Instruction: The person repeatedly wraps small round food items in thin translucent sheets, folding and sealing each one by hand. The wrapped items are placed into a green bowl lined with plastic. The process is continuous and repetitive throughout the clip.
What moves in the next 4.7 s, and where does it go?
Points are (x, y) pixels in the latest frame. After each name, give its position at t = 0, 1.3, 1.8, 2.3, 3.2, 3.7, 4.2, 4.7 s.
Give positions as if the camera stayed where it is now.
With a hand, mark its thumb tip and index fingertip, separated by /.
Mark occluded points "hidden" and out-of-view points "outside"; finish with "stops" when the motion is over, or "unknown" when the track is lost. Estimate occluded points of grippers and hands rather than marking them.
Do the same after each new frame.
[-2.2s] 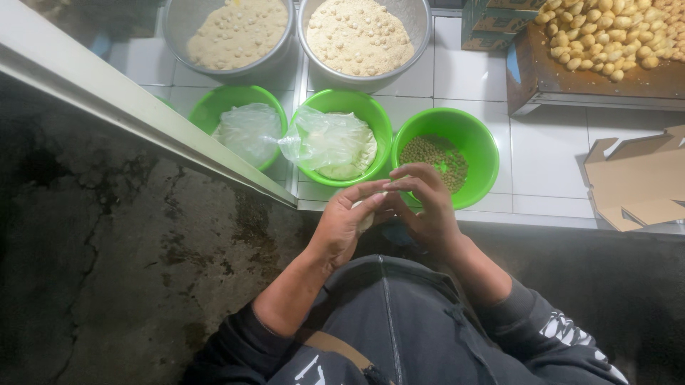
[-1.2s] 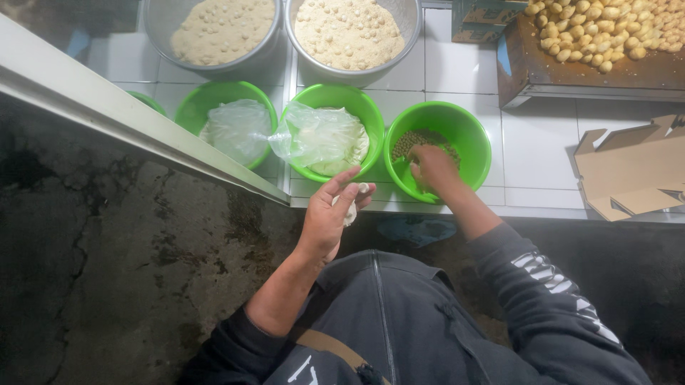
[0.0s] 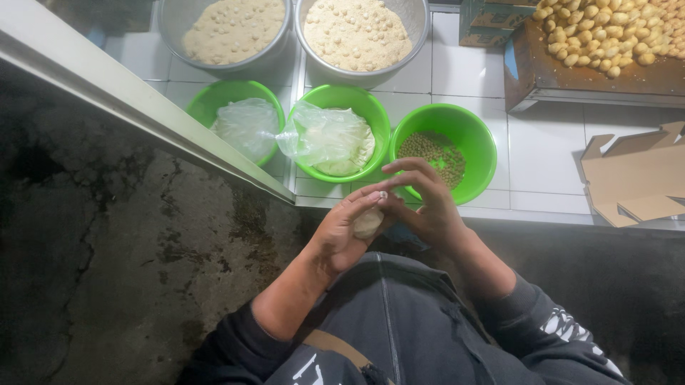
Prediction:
lump of white dough: (367, 221) (351, 191) (354, 206) (358, 208) (349, 206) (349, 203) (355, 208) (366, 219)
left hand: (376, 195)/(391, 183) (343, 179)/(361, 163) (357, 180)/(373, 178) (372, 189)/(376, 184) (369, 188)/(379, 176) (375, 198)/(380, 184) (374, 191)/(383, 176) (376, 190)/(383, 187)
right hand: (382, 203)/(388, 184) (366, 200)/(356, 189) (377, 188)/(376, 174) (383, 196)/(384, 181) (431, 148)/(430, 140) (417, 183)/(420, 175) (387, 194)/(387, 183) (385, 204)/(393, 184)

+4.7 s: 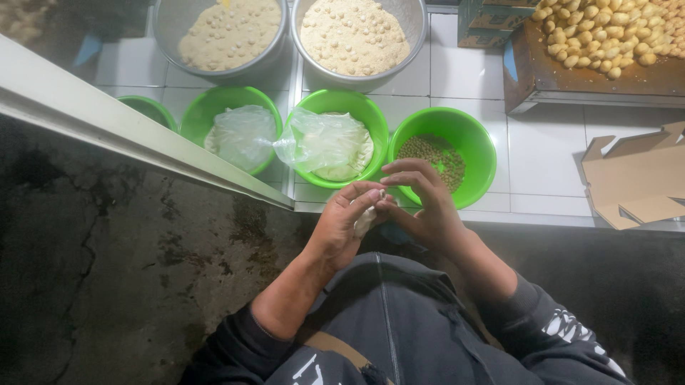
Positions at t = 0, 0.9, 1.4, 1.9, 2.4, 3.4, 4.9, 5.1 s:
lump of white dough: (364, 220) (365, 224) (338, 206) (348, 196) (354, 205) (352, 209) (359, 218) (363, 220)
left hand: (373, 191)/(380, 188) (374, 199)/(392, 188) (351, 192)/(365, 173) (337, 171)/(361, 168) (364, 187)/(367, 182) (368, 190)/(377, 183) (372, 196)/(383, 187) (371, 190)/(378, 185)
right hand: (382, 206)/(389, 186) (385, 205)/(383, 191) (381, 164)/(370, 162) (374, 185)/(367, 171) (375, 196)/(375, 183) (404, 179)/(401, 171) (383, 197)/(386, 185) (382, 203)/(385, 187)

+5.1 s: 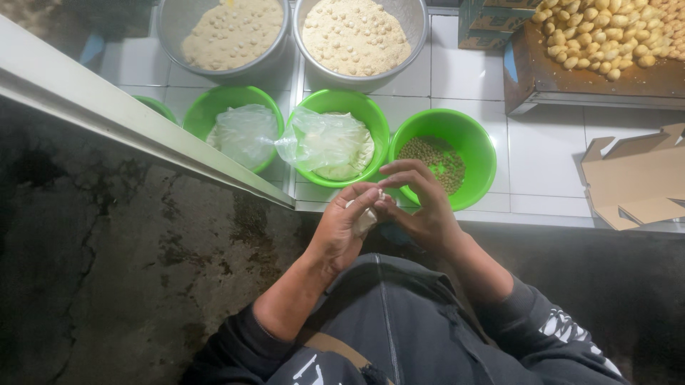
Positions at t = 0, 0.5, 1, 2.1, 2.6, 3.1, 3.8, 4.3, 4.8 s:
lump of white dough: (364, 219) (366, 225) (359, 226) (358, 205) (363, 208) (357, 208) (360, 218) (357, 214) (364, 220)
left hand: (372, 189)/(379, 185) (373, 196)/(385, 184) (360, 198)/(383, 189) (361, 182)/(376, 180) (368, 192)/(376, 188) (374, 193)/(383, 186) (374, 201)/(382, 191) (368, 192)/(374, 180) (369, 192)/(378, 190)
right hand: (383, 203)/(386, 186) (383, 206)/(386, 184) (377, 198)/(385, 193) (382, 191)/(380, 173) (389, 194)/(389, 178) (410, 185)/(406, 176) (419, 171)/(424, 165) (377, 204)/(376, 190) (378, 205)/(382, 190)

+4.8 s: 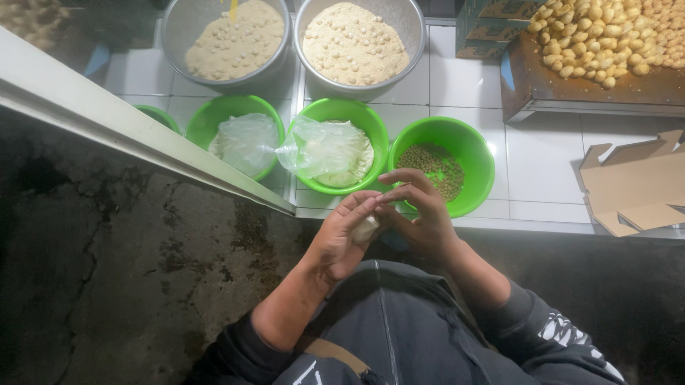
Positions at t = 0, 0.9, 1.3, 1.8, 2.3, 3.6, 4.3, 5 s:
lump of white dough: (365, 228) (367, 230) (357, 208) (358, 216) (362, 217) (355, 220) (354, 225) (355, 229)
left hand: (370, 200)/(379, 198) (370, 203)/(388, 195) (352, 191)/(368, 174) (359, 194)/(375, 190) (366, 199)/(374, 197) (373, 205)/(381, 195) (362, 204)/(370, 190) (358, 206)/(369, 201)
right hand: (378, 212)/(383, 197) (405, 171)/(410, 149) (375, 209)/(361, 201) (383, 201)/(382, 186) (390, 202)/(387, 189) (434, 157)/(434, 151) (417, 178)/(421, 173) (414, 180)/(419, 170)

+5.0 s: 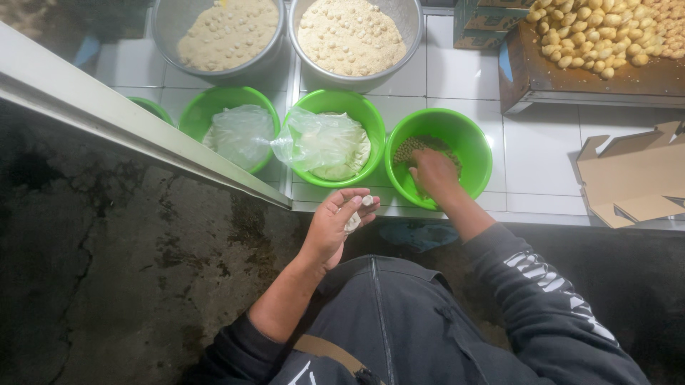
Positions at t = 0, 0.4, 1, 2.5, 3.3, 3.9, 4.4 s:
lump of white dough: (352, 221) (351, 222) (352, 218) (366, 226) (344, 203) (355, 212) (344, 209)
left hand: (356, 198)/(367, 193) (356, 199)/(366, 194) (363, 198)/(370, 188) (371, 200)/(390, 194) (333, 182)/(363, 180) (361, 196)/(366, 192) (366, 197)/(376, 189)
right hand: (412, 171)/(417, 162) (406, 170)/(411, 161) (372, 208)/(374, 196) (405, 142)/(419, 107) (376, 190)/(371, 176) (382, 198)/(379, 185) (398, 187)/(395, 177)

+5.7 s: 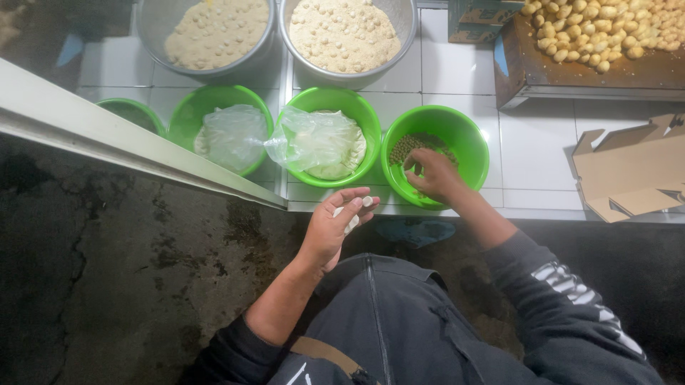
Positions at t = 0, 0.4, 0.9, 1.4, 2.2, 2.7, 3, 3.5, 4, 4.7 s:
lump of white dough: (348, 219) (348, 217) (352, 224) (356, 228) (327, 212) (352, 206) (349, 213) (350, 214) (340, 206) (340, 211)
left hand: (357, 200)/(368, 192) (359, 198)/(366, 187) (357, 195)/(366, 191) (365, 201)/(378, 187) (352, 197)/(363, 173) (342, 184)/(357, 180) (352, 192)/(365, 186) (353, 193)/(360, 193) (334, 184)/(351, 169) (364, 204)/(373, 193)
right hand: (406, 173)/(407, 166) (370, 207)/(367, 197) (369, 207)/(372, 194) (377, 211)/(378, 193) (382, 159)/(371, 146) (365, 194)/(361, 181) (367, 200)/(363, 184) (378, 192)/(372, 181) (354, 225)/(355, 215) (407, 165)/(409, 157)

